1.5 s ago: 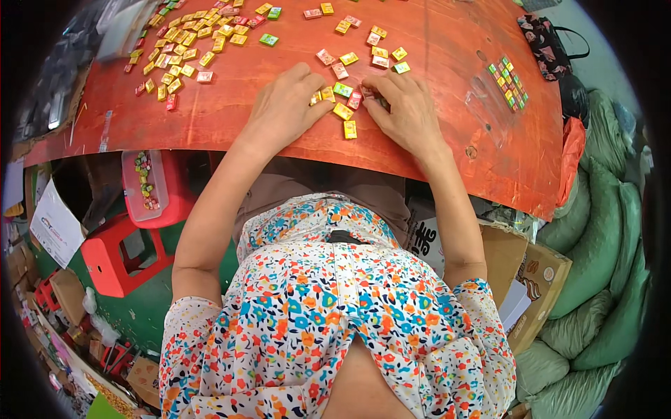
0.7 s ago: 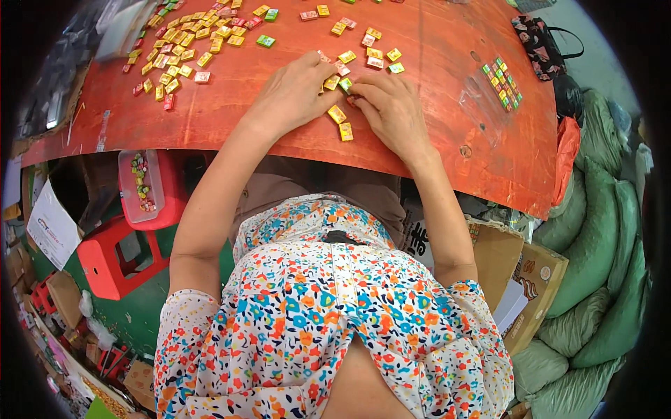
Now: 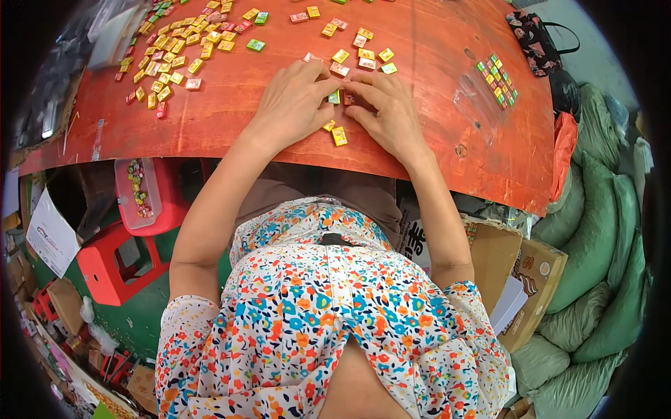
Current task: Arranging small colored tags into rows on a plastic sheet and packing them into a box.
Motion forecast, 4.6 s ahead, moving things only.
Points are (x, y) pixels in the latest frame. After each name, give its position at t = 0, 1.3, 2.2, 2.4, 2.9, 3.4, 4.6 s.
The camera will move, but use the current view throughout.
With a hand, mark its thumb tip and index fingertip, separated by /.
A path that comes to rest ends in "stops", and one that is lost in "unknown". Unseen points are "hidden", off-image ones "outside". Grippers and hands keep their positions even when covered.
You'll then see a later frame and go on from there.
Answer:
row of small colored tags: hidden hidden hidden hidden (358, 107) (352, 107) (475, 96)
left hand: (327, 101)/(337, 82) (331, 109)/(319, 93) (352, 114)/(354, 96) (353, 116)/(356, 93) (365, 113)/(360, 83) (331, 110)/(324, 90) (462, 87)/(468, 80)
right hand: (359, 102)/(354, 82) (357, 105)/(356, 87) (384, 118)/(389, 106) (380, 106)/(389, 98) (386, 107)/(386, 87) (370, 119)/(370, 90) (477, 109)/(484, 100)

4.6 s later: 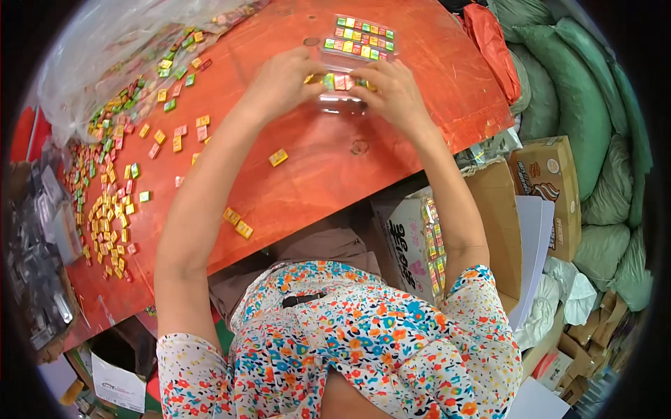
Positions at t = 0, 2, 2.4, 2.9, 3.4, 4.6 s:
row of small colored tags: (338, 82) (361, 64) stops
left hand: (321, 83)/(324, 70) (178, 227)/(146, 217) (175, 225)/(143, 217) (184, 228)/(149, 217) (199, 246)/(166, 231) (197, 241)/(162, 228)
right hand: (354, 89)/(354, 74) (139, 185)/(128, 166) (133, 169)/(124, 154) (150, 78)/(149, 69) (163, 18)/(163, 13) (112, 84)/(113, 83)

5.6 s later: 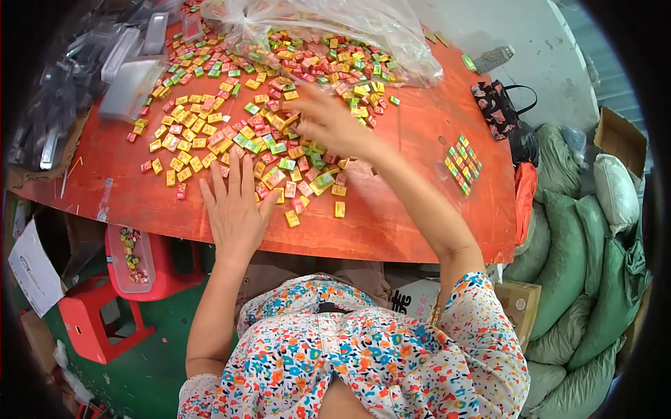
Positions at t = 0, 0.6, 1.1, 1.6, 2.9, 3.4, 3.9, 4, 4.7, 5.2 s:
row of small colored tags: hidden hidden hidden hidden hidden hidden hidden hidden (307, 194) (315, 208)
right hand: (303, 121)/(294, 98) (312, 123)/(305, 105) (323, 153)/(321, 107) (281, 164)/(272, 126) (335, 218)/(338, 196) (325, 178)/(328, 164) (344, 192)/(338, 177) (350, 197)/(342, 183) (330, 213)/(332, 194) (349, 203)/(349, 185)

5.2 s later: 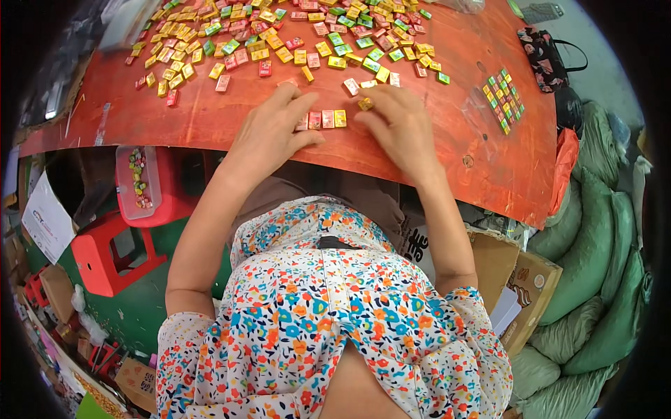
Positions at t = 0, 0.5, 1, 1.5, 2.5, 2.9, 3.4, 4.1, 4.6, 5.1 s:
row of small colored tags: (323, 119) (321, 117) (324, 116) (325, 114) (322, 118) (334, 112) (435, 115) (479, 112) (473, 104) (488, 112)
left hand: (318, 131)/(312, 104) (343, 58)/(334, 53) (295, 132)/(285, 109) (299, 132)/(285, 106) (292, 133)/(279, 101) (306, 129)/(299, 100) (412, 112)/(415, 95) (455, 107)/(470, 92) (457, 121)/(470, 95) (381, 91)/(371, 42)
right hand: (361, 112)/(361, 92) (370, 66)/(370, 53) (350, 121)/(359, 103) (356, 120)/(353, 101) (384, 121)/(381, 103) (358, 121)/(354, 97) (441, 131)/(446, 113) (482, 134)/(489, 123) (466, 130)/(478, 111) (395, 68)/(405, 39)

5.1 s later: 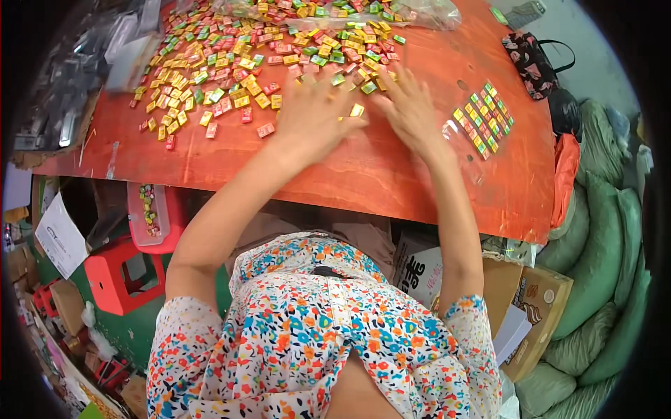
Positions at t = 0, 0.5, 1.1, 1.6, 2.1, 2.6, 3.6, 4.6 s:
left hand: (361, 126)/(349, 79) (273, 112)/(264, 84) (272, 79)/(273, 80) (317, 119)/(305, 116) (327, 130)/(322, 117) (323, 120)/(318, 118) (341, 132)/(330, 114) (329, 130)/(326, 117)
right hand: (374, 101)/(381, 70) (345, 124)/(338, 98) (329, 69)/(338, 60) (360, 116)/(359, 100) (368, 123)/(365, 108) (352, 116)/(352, 101) (369, 142)/(363, 125) (367, 121)/(377, 107)

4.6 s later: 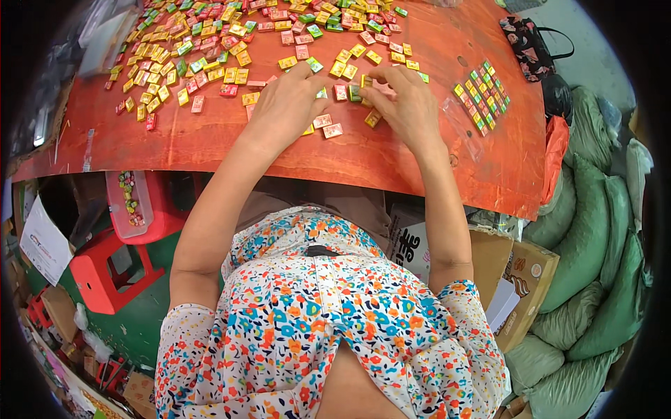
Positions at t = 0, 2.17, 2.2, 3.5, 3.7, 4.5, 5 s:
row of small colored tags: (340, 93) (342, 94) (343, 94) (457, 127) (455, 125) (450, 127) (460, 110)
left hand: (323, 100)/(320, 87) (315, 108)/(311, 80) (319, 106)/(314, 79) (443, 117)/(452, 106) (437, 124)/(457, 100) (441, 120)/(450, 85) (445, 86)/(435, 74)
right hand: (365, 91)/(375, 78) (376, 119)/(379, 100) (378, 116)/(381, 97) (460, 140)/(468, 129) (462, 144)/(474, 132) (469, 148)/(485, 133) (477, 131)/(483, 127)

